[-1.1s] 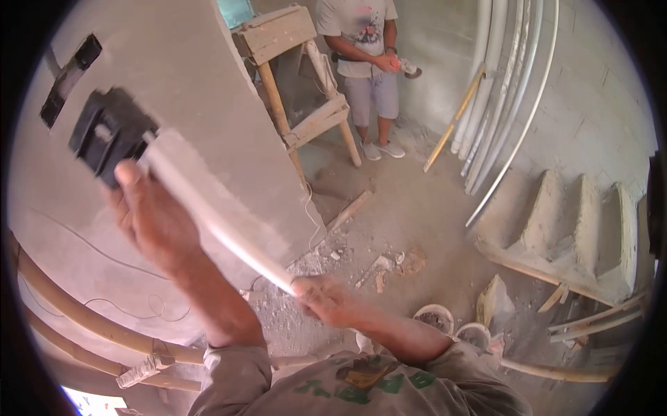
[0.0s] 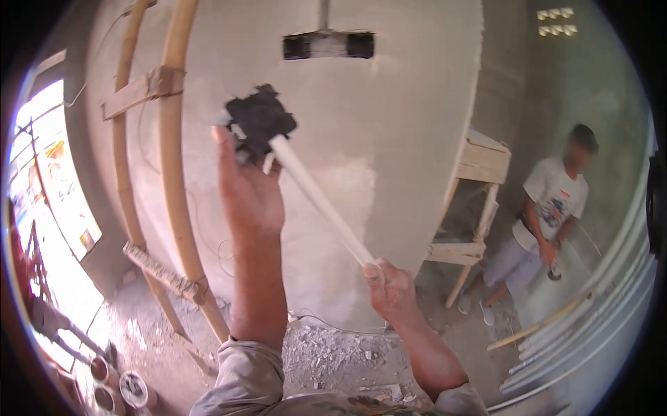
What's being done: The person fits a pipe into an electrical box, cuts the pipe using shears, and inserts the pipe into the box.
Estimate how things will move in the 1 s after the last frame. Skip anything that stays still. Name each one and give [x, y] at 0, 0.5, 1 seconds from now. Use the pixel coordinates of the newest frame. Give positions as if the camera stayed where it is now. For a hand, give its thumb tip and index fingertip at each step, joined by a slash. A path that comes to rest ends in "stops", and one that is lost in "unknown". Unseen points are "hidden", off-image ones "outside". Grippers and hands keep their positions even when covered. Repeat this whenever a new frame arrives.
black electrical box: [258, 124] [289, 160] [262, 166]
short white PVC pipe: [324, 205] [331, 227] [320, 224]
left hand: [211, 137]/[235, 118] [275, 149]/[274, 138] [248, 156]/[251, 148]

